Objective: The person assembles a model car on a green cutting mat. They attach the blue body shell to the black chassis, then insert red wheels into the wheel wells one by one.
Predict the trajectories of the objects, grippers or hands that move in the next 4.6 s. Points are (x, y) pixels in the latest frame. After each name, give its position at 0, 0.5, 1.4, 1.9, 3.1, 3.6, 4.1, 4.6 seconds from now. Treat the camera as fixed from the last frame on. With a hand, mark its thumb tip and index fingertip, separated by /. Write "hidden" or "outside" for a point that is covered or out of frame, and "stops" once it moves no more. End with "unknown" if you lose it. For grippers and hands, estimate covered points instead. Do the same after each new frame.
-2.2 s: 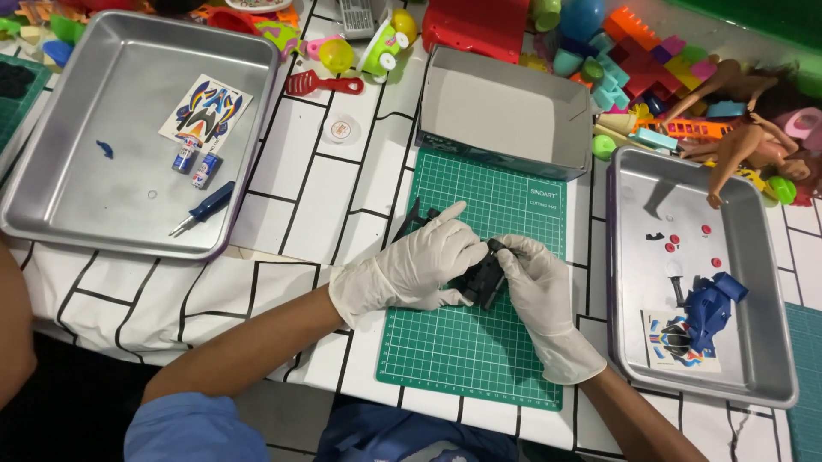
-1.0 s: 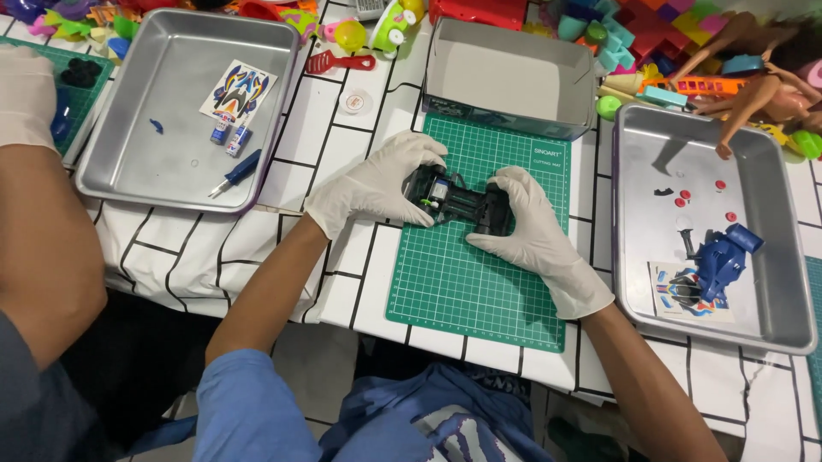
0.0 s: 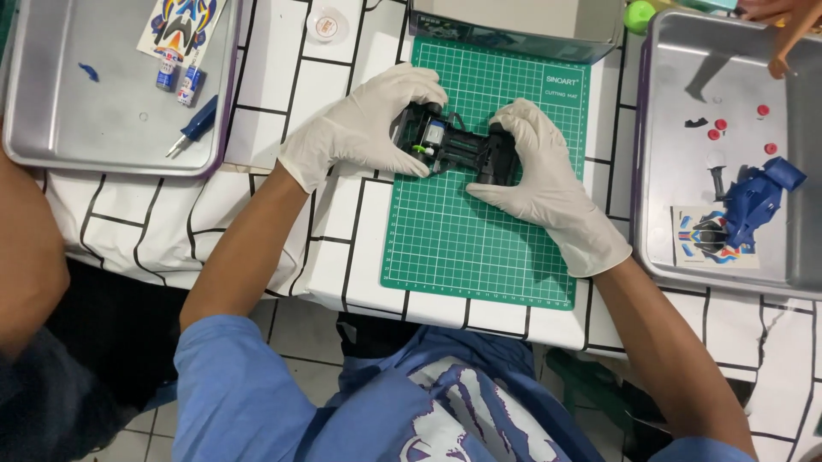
black model car chassis: (459, 146) (461, 144) (465, 137) (474, 112) (502, 172) (499, 174) (493, 170) (501, 164)
blue car body shell: (755, 201) (755, 201) (755, 201) (755, 201) (746, 199) (746, 185) (758, 192) (758, 192)
flat black plastic retainer bar: (718, 182) (718, 182) (718, 182) (718, 182) (718, 182) (641, 167) (541, 148) (503, 178)
left hand: (422, 177)/(443, 107) (426, 183)/(439, 105) (440, 176)/(450, 90) (460, 166)/(431, 75) (461, 185)/(505, 104) (471, 185)/(482, 120) (507, 185)/(501, 139) (484, 157)/(454, 174)
right hand: (467, 189)/(489, 129) (465, 187)/(497, 113) (466, 181)/(511, 98) (515, 149)/(538, 98) (764, 178)/(769, 152) (721, 179)/(717, 173) (548, 161)/(563, 142) (501, 183)/(512, 156)

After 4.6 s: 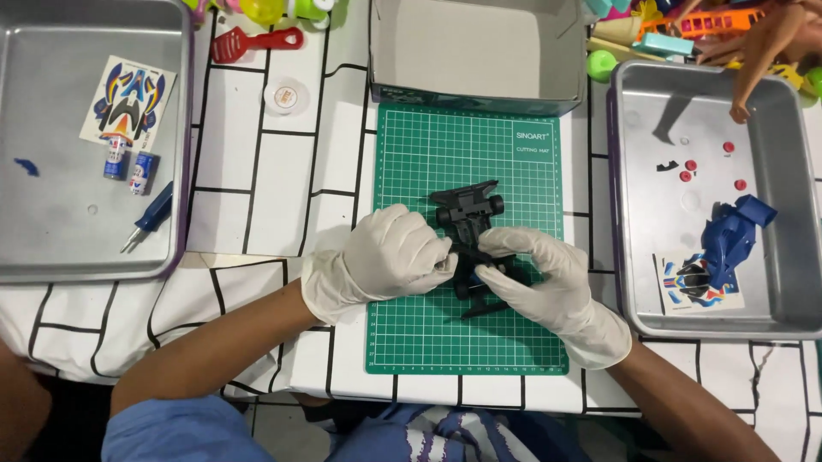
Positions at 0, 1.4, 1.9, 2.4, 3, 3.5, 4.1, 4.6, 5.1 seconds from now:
flat black plastic retainer bar: (477, 257) (474, 239) (481, 244) (479, 243) (479, 243) (474, 245) stops
left hand: (454, 243)/(424, 260) (442, 235)/(437, 235) (457, 235)/(437, 240) (452, 237)/(441, 239) (456, 239)/(438, 237) (458, 246)/(438, 236) (460, 249)/(439, 239) (455, 240)/(437, 234) (465, 238)/(429, 252)
right hand: (474, 263)/(483, 237) (478, 245)/(485, 231) (498, 242)/(494, 235) (494, 242)/(493, 233) (492, 240)/(497, 231) (487, 247)/(483, 238) (488, 249)/(474, 237) (493, 251)/(474, 241) (519, 251)/(496, 237)

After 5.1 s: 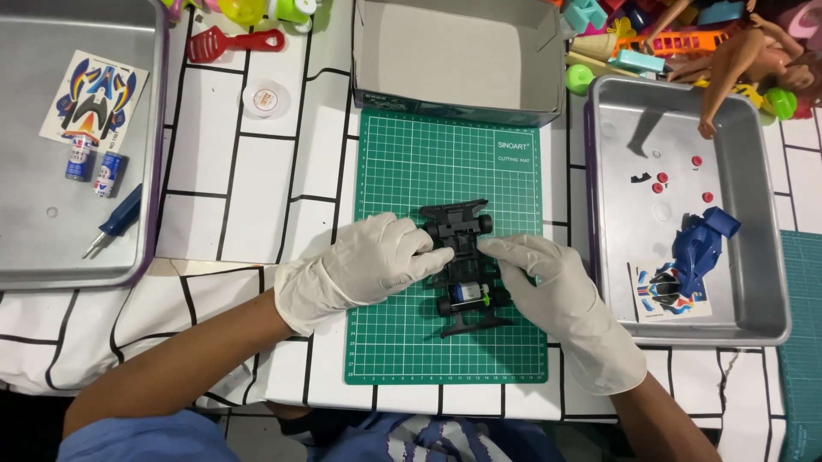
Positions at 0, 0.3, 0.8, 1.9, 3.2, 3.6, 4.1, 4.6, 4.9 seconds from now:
black model car chassis: (462, 267) (462, 268) (462, 270) (465, 279) (455, 249) stops
blue car body shell: (699, 248) (699, 248) (699, 248) (699, 248) (699, 248) (702, 251) (702, 252) (775, 210) (702, 215)
flat black plastic retainer bar: (461, 258) (461, 259) (460, 260) (463, 269) (444, 250) stops
left hand: (450, 247)/(414, 261) (446, 244)/(417, 260) (438, 254)/(423, 256) (443, 263)/(420, 257) (439, 285)/(421, 199) (438, 287)/(436, 211) (443, 289)/(441, 211) (424, 293)/(421, 190) (426, 312)/(422, 194)
right hand: (503, 260)/(481, 246) (500, 264)/(477, 249) (501, 263)/(477, 253) (499, 276)/(481, 252) (522, 277)/(536, 227) (676, 264)/(734, 245) (713, 237)/(749, 220) outside (746, 214)/(762, 224)

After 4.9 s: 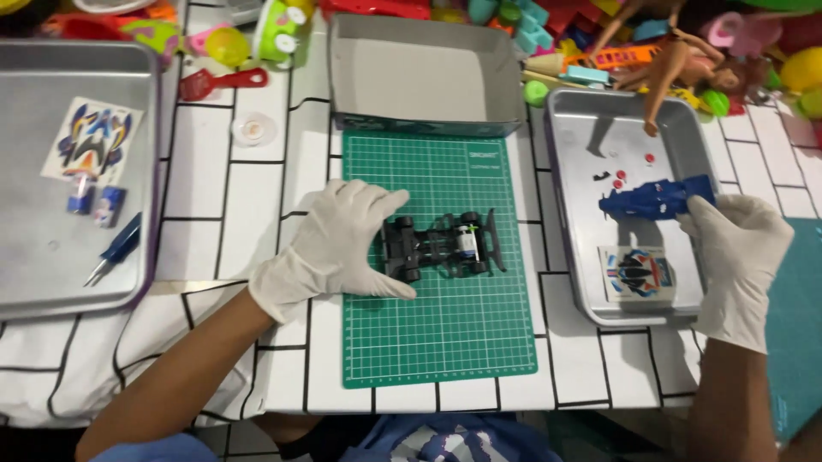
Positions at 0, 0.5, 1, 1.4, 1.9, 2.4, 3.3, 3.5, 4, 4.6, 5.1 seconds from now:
black model car chassis: (439, 246) (438, 248) (441, 254) (439, 251) (443, 253) (441, 244) (487, 227) (486, 241) (492, 236) (479, 237) (471, 242)
blue car body shell: (658, 199) (641, 214) (460, 234) (444, 236) (446, 238) (443, 226) (479, 245) (480, 260) (484, 259) (473, 264) (469, 269)
left hand: (415, 303)/(403, 196) (409, 305)/(414, 203) (409, 281)/(413, 197) (414, 279)/(418, 214) (415, 276)/(420, 220) (416, 246)/(425, 206) (465, 256)/(479, 186) (466, 242)/(482, 209) (460, 247)/(473, 209) (455, 260)/(465, 219) (455, 259)/(467, 221)
right hand: (695, 194)/(710, 202) (666, 243)/(678, 203) (494, 256)/(497, 208) (469, 258)/(474, 212) (495, 238)/(508, 218) (488, 223)/(486, 208) (492, 264)/(550, 219) (477, 259)/(540, 222) (485, 252)/(566, 202) (511, 268)/(502, 259) (503, 283)/(492, 260)

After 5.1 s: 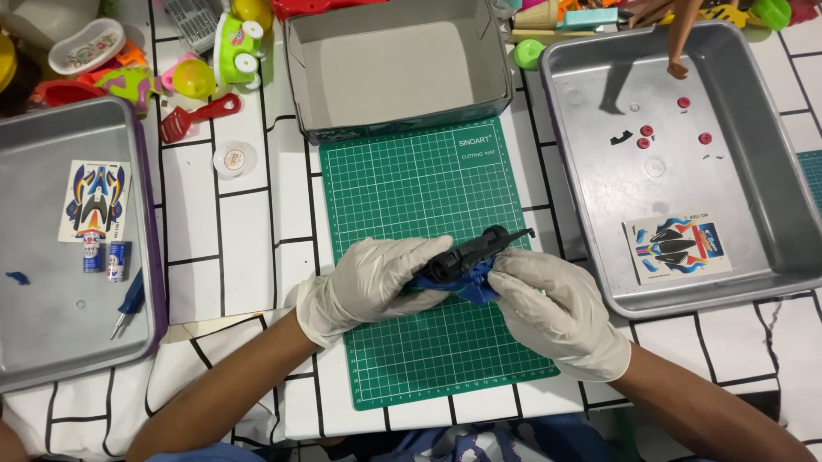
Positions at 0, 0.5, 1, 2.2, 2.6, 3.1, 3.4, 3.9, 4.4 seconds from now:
black model car chassis: (465, 255) (462, 266) (459, 265) (466, 298) (457, 303) (446, 300) (437, 273) (426, 258) (422, 253)
blue car body shell: (467, 284) (468, 293) (465, 291) (473, 334) (463, 340) (451, 333) (443, 304) (433, 285) (432, 280)
small black body clip: (620, 137) (620, 137) (620, 137) (620, 137) (620, 137) (620, 137) (620, 137) (623, 138) (519, 207)
left hand: (446, 280)/(449, 241) (446, 287)/(449, 251) (446, 289)/(449, 251) (456, 302)/(460, 274) (460, 315)/(461, 284) (461, 313)/(452, 281) (459, 301)/(429, 250) (443, 280)/(414, 245) (429, 277)/(408, 243)
right hand: (509, 291)/(496, 266) (492, 312)/(483, 286) (490, 304)/(478, 279) (492, 313)/(488, 289) (484, 319)/(484, 292) (464, 315)/(464, 314) (646, 207)/(635, 165) (635, 140)/(632, 142) (531, 211)/(517, 204)

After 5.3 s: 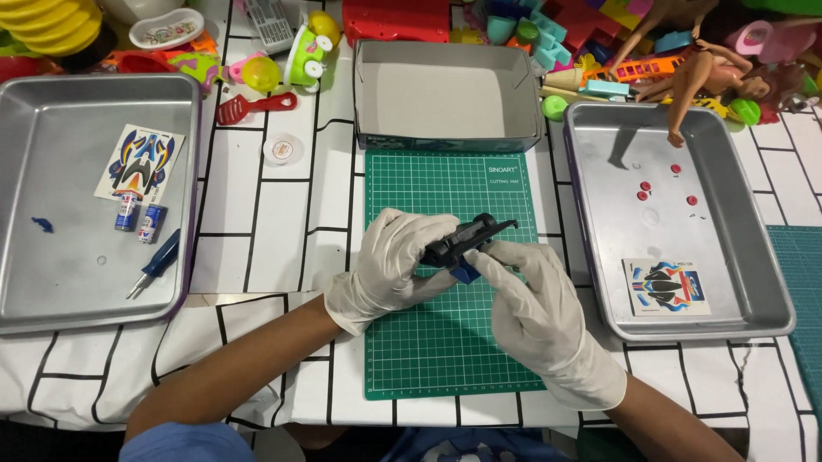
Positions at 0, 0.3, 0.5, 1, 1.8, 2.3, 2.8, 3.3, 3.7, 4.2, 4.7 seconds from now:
black model car chassis: (462, 240) (467, 244) (464, 242) (463, 247) (454, 258) (460, 273) (454, 272) (461, 282) (466, 272) (425, 234) (421, 271)
blue car body shell: (464, 269) (474, 269) (471, 268) (469, 274) (467, 279) (467, 302) (469, 298) (476, 309) (477, 295) (420, 243) (421, 253)
left hand: (467, 258)/(456, 228) (470, 258)/(459, 231) (471, 258)/(460, 230) (470, 256)/(463, 232) (472, 266)/(458, 241) (469, 261)/(471, 257) (463, 254)/(467, 252) (471, 285)/(473, 260) (475, 283)/(469, 253) (444, 236)/(431, 209) (438, 255)/(415, 195)
right hand: (516, 267)/(471, 253) (515, 251)/(488, 248) (503, 248)/(485, 243) (495, 254)/(497, 229) (477, 266)/(487, 205) (473, 274)/(473, 250) (478, 279)/(471, 243) (479, 286)/(471, 252) (478, 289)/(482, 239) (671, 177)/(666, 157) (677, 173)/(661, 172)

